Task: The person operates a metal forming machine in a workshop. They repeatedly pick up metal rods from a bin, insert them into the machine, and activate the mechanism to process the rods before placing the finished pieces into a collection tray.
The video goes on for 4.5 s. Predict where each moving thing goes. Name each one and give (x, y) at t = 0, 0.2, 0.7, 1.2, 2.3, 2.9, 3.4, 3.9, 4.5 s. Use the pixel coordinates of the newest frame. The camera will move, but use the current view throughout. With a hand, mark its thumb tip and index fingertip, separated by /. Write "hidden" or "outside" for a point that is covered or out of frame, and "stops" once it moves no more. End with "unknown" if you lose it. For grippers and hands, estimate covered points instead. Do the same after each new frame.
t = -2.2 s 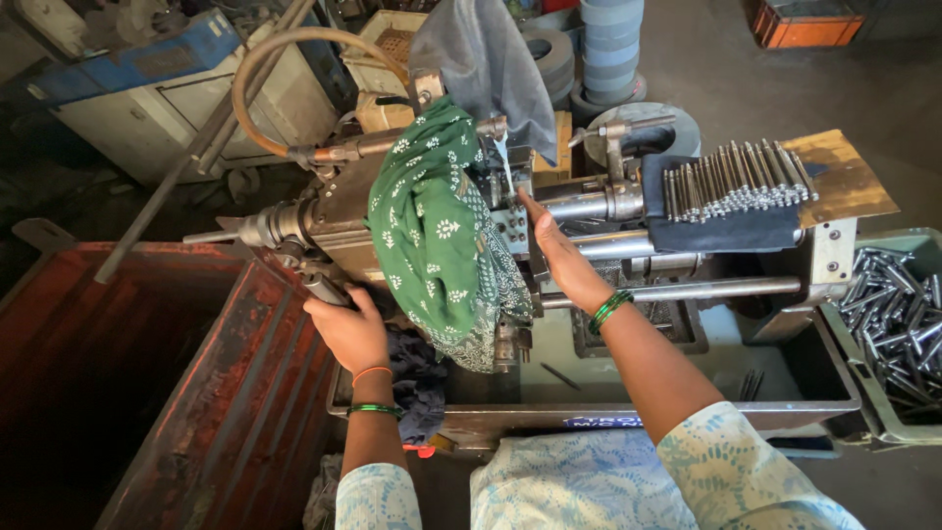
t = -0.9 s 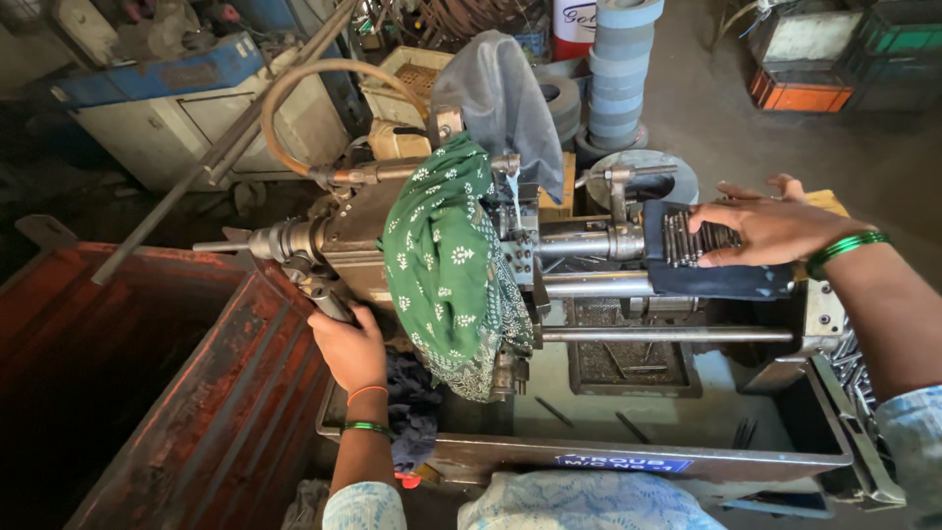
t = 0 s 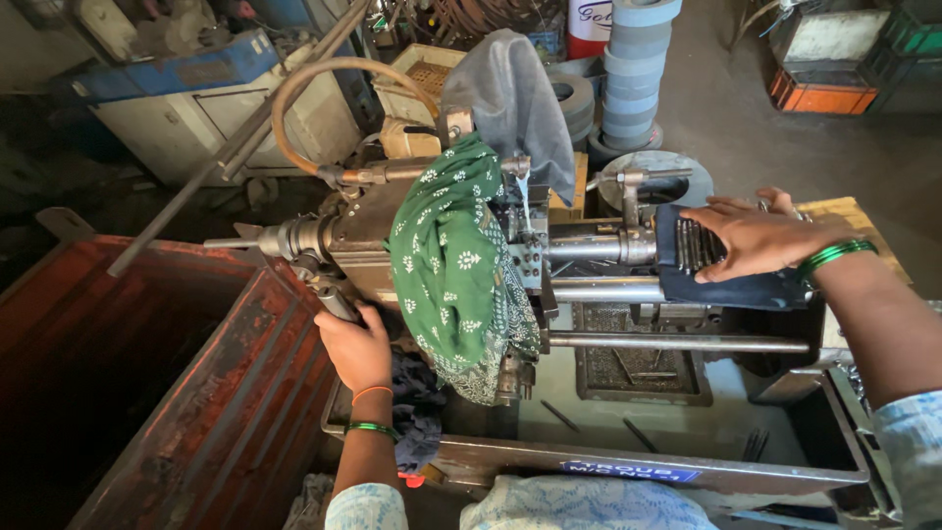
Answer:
metal machine lever handle: (336, 302) (336, 302) (336, 302) (335, 306) (312, 298) stops
short steel rod: hidden hidden hidden hidden (937, 362) outside hidden hidden outside
left hand: (363, 301)/(335, 312) (363, 303)/(334, 312) (363, 303)/(334, 310) (362, 300)/(326, 306) (353, 288)/(318, 288) (361, 289)/(321, 290) (346, 290)/(323, 286) (351, 291)/(324, 300) (349, 290)/(322, 295)
right hand: (704, 281)/(686, 212) (703, 281)/(686, 215) (706, 229)/(710, 183) (882, 224)/(873, 210) outside outside outside outside outside

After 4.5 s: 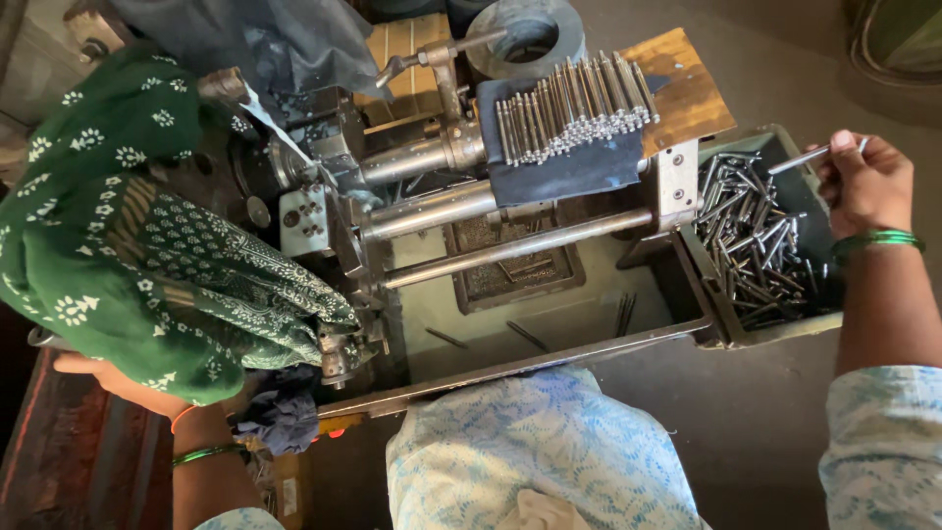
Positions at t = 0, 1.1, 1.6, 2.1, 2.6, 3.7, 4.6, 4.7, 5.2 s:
metal machine lever handle: (46, 337) (44, 337) (42, 338) (43, 338) (53, 335) (97, 332) (109, 327) stops
left hand: (102, 308)/(66, 324) (98, 304)/(69, 316) (99, 306)/(66, 324) (111, 299)/(73, 323) (127, 301)/(88, 333) (133, 313)/(89, 334) (140, 313)/(115, 337) stops
right hand: (837, 126)/(831, 133) (827, 145)/(819, 170) (719, 195)/(741, 194) (745, 177)/(743, 178) (743, 168)/(758, 172) (731, 122)/(745, 97) (520, 108)/(544, 88) (523, 100)/(542, 87) (529, 71)/(552, 52)

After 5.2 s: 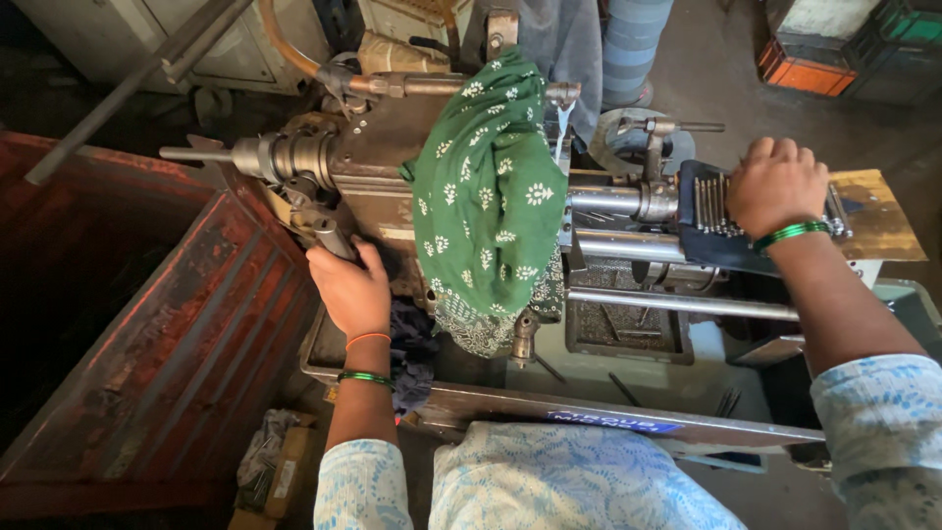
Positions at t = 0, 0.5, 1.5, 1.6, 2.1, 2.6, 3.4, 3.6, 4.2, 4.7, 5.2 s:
short steel rod: hidden hidden (590, 173) (578, 173) (559, 176) hidden hidden hidden hidden hidden hidden
right hand: (738, 163)/(762, 155) (695, 154)/(693, 150) (622, 162)/(609, 162) (612, 167)/(599, 167) (583, 177)/(571, 169) (598, 182)/(558, 168) (602, 199)/(562, 174) (600, 198)/(562, 174) stops

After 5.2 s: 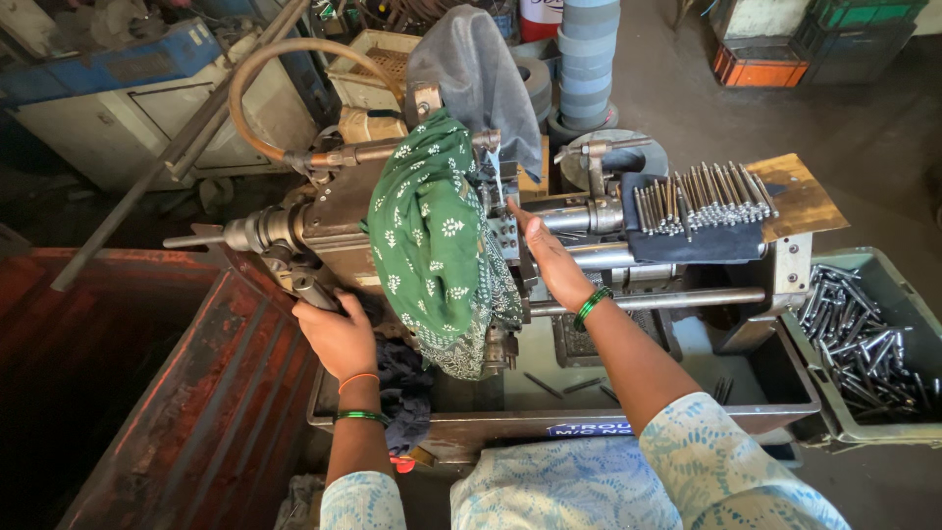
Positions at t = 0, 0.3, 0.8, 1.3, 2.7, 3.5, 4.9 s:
right hand: (533, 221)/(511, 203) (533, 220)/(512, 204) (534, 219)/(512, 204) (592, 232)/(591, 216) (649, 229)/(665, 169) (667, 248)/(659, 184) (592, 365)/(592, 329)

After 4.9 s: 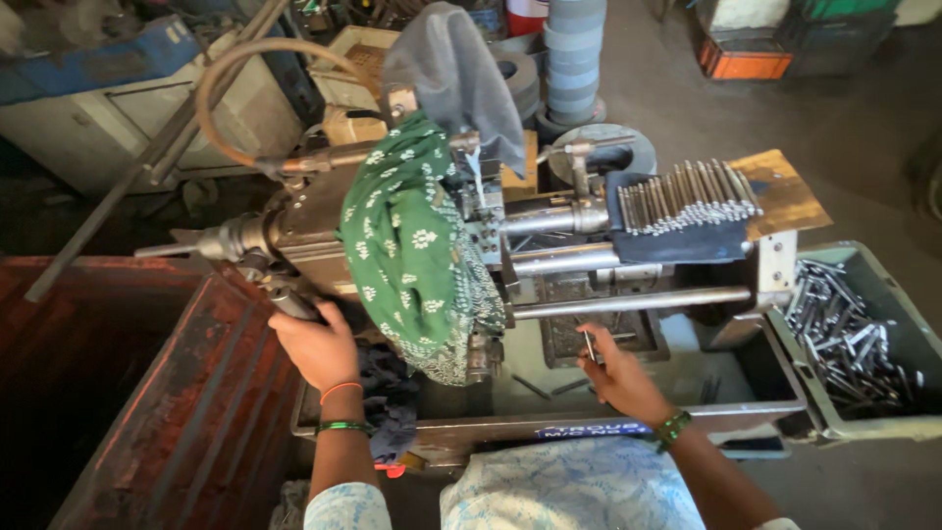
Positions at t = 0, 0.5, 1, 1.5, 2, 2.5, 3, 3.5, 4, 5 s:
short steel rod: (590, 347) (596, 354) hidden hidden hidden hidden (554, 295) (482, 208) (516, 206) hidden
right hand: (579, 367)/(579, 331) (586, 365)/(588, 334) (590, 362)/(590, 341) (589, 363)/(590, 343) (589, 363)/(589, 345) (588, 361)/(589, 344) (552, 301)/(554, 304) (489, 198)/(501, 205) (531, 196)/(532, 207) (506, 202)/(489, 200)

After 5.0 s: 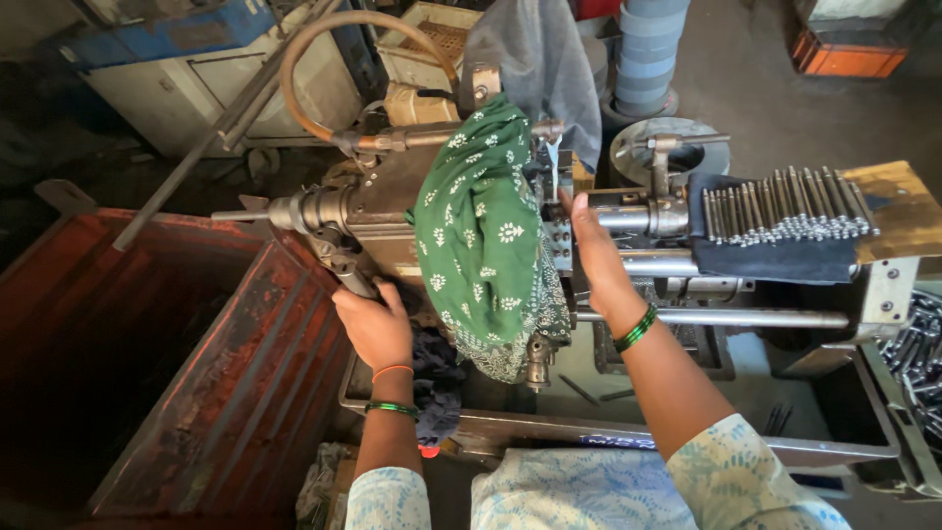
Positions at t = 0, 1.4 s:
right hand: (582, 197)/(559, 192) (584, 220)/(564, 197)

